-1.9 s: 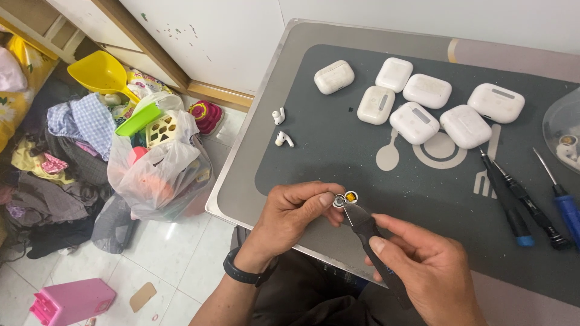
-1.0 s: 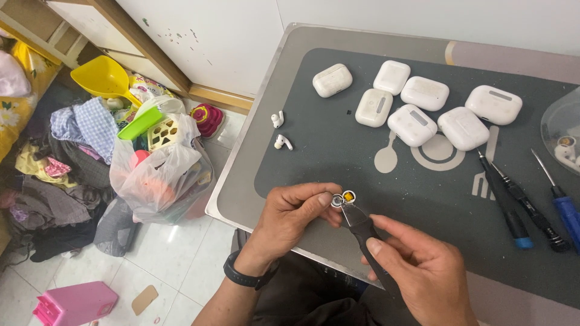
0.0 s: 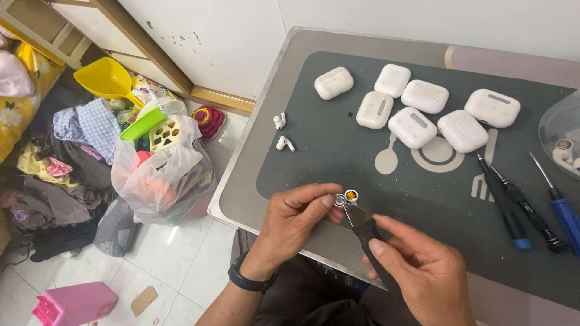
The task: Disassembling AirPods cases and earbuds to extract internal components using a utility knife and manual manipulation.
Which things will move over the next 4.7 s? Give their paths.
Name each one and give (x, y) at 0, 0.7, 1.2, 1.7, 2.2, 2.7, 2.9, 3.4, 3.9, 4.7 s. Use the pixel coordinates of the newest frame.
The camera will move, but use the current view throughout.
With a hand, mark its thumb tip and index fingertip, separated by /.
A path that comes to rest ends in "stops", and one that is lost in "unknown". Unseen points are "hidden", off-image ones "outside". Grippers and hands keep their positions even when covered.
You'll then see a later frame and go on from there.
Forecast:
black-handled utility knife: (373, 245) (373, 247) (374, 249) (384, 256) (400, 246) (381, 246) (378, 247) (372, 242) (373, 241) (398, 246)
opened white earbud body with stem: (352, 197) (356, 203) (356, 213) (353, 220) (353, 214) (350, 209) (351, 206) stops
small white earbud cap: (339, 200) (342, 204) (341, 215) (339, 218) (339, 216) (337, 212) (339, 212) (340, 212) (341, 213) (340, 207)
left hand: (331, 199)/(343, 189) (332, 207)/(345, 191) (344, 223)/(349, 209) (344, 231)/(346, 213) (344, 228)/(345, 209) (342, 224)/(343, 204) (343, 221)/(345, 205) (346, 216)/(350, 207) (344, 215)/(351, 207) (347, 217)/(348, 201)
right hand: (374, 247)/(373, 216) (375, 248)/(373, 219) (377, 253)/(374, 225) (390, 256)/(385, 228) (400, 254)/(406, 215) (379, 260)/(382, 221) (377, 260)/(379, 221) (371, 255)/(373, 220) (370, 253)/(373, 219) (395, 258)/(401, 223)

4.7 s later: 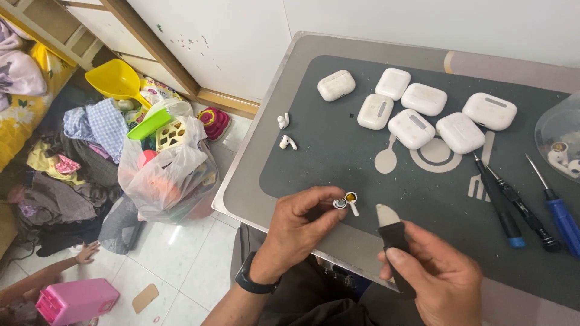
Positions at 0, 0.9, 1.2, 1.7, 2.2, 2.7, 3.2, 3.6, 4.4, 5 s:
black-handled utility knife: (395, 243) (367, 239) (367, 239) (374, 241) (371, 240) (371, 240) (374, 240) (375, 242) (374, 243) (378, 244)
opened white earbud body with stem: (352, 199) (351, 201) (351, 201) (349, 202) (352, 203) (352, 203) (351, 202) (358, 207) stops
right hand: (392, 254)/(399, 221) (365, 243)/(367, 219) (367, 243)/(368, 220) (375, 247)/(376, 223) (373, 246)/(373, 222) (374, 245)/(371, 222) (375, 248)/(374, 223) (376, 249)/(375, 224) (376, 252)/(376, 227) (381, 252)/(379, 227)

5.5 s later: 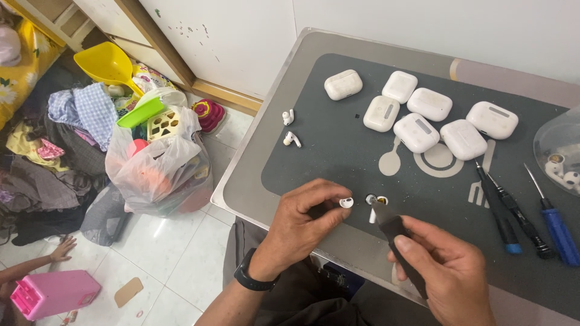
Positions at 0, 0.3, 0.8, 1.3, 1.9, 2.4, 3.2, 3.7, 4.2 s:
black-handled utility knife: (399, 242) (412, 239) (417, 239) (409, 235) (439, 211) (431, 203) (418, 189) stops
opened white earbud body with stem: (380, 203) (394, 202) (394, 206) (382, 216) (361, 186) (372, 161) (413, 164) (414, 170) (412, 179)
left hand: (351, 210)/(354, 197) (350, 205)/(358, 191) (378, 212)/(385, 192) (378, 201)/(384, 208) (347, 176)/(353, 178) (355, 150)/(362, 151) (355, 199)/(345, 170) (342, 205)/(350, 188) (351, 203)/(350, 192)
right hand: (401, 242)/(397, 217) (417, 242)/(411, 220) (419, 243)/(412, 220) (411, 243)/(406, 219) (438, 220)/(444, 197) (389, 192)/(388, 157) (407, 175)/(400, 160) (409, 179)/(405, 162) (406, 192)/(404, 171)

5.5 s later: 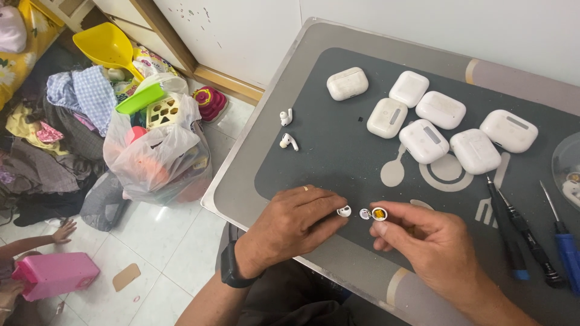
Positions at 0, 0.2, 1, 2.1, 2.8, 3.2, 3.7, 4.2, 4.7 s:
opened white earbud body with stem: (379, 215) (382, 213) (384, 210) (383, 209) (384, 215) (378, 236) (378, 237) (374, 232) (370, 220)
left hand: (348, 218)/(345, 203) (349, 216)/(346, 204) (348, 220)/(346, 205) (345, 211)/(344, 200) (346, 212)/(345, 202) (343, 211)/(340, 201) (338, 211)/(335, 202) (338, 212)/(336, 200) (344, 220)/(343, 208)
right hand: (379, 228)/(371, 206) (380, 227)/(373, 204) (383, 225)/(375, 203) (381, 223)/(373, 201) (381, 224)/(380, 204) (387, 225)/(381, 230) (387, 224)/(378, 233) (379, 229)/(374, 220) (372, 229)/(365, 208)

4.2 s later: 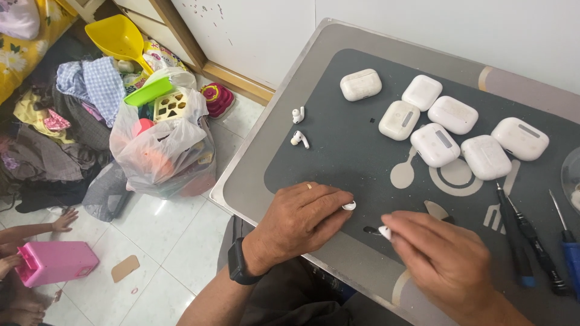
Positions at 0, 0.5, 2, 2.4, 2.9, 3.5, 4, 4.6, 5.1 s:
opened white earbud body with stem: (385, 233) (381, 221) (391, 226) (395, 219) (402, 205) (401, 206) (403, 206) (404, 207) (401, 213)
small white earbud cap: (349, 206) (354, 214) (353, 209) (355, 213) hidden hidden (364, 217) hidden hidden
left hand: (351, 211)/(350, 199) (356, 219)/(356, 207) (356, 214)/(355, 201) (358, 217)/(358, 207) (371, 214)/(370, 194) (381, 206)/(390, 199) (399, 209)/(396, 213) (401, 217)/(406, 209) (397, 226)/(408, 207)
right hand: (391, 229)/(387, 220) (382, 230)/(377, 209) (397, 224)/(393, 222) (398, 225)/(398, 211) (407, 216)/(396, 200) (404, 218)/(394, 200) (402, 219)/(400, 197) (403, 218)/(397, 197) (399, 223)/(389, 200)

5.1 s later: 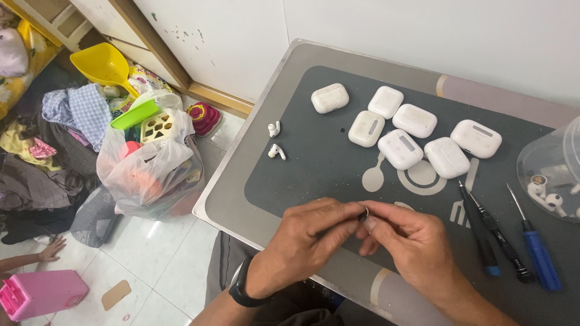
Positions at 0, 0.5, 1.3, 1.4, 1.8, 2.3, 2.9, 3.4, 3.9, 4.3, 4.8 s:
opened white earbud body with stem: (365, 214) (359, 216) (358, 217) (359, 218) (358, 218) (355, 218) (359, 218) (361, 223) stops
left hand: (357, 225)/(366, 207) (351, 226)/(363, 206) (361, 226)/(363, 209) (356, 224)/(363, 206) (350, 218)/(361, 208) (357, 219)/(361, 218) (357, 223)/(364, 210) (360, 227)/(361, 214) (364, 227)/(362, 218) (365, 229)/(364, 216) (353, 222)/(361, 211)
right hand: (367, 223)/(357, 203) (364, 226)/(352, 207) (361, 228)/(351, 210) (361, 228)/(350, 212) (360, 229)/(349, 213) (358, 228)/(346, 215) (363, 228)/(350, 210) (367, 223)/(352, 213) (366, 224)/(352, 215) (369, 224)/(352, 215) (369, 224)/(353, 220)

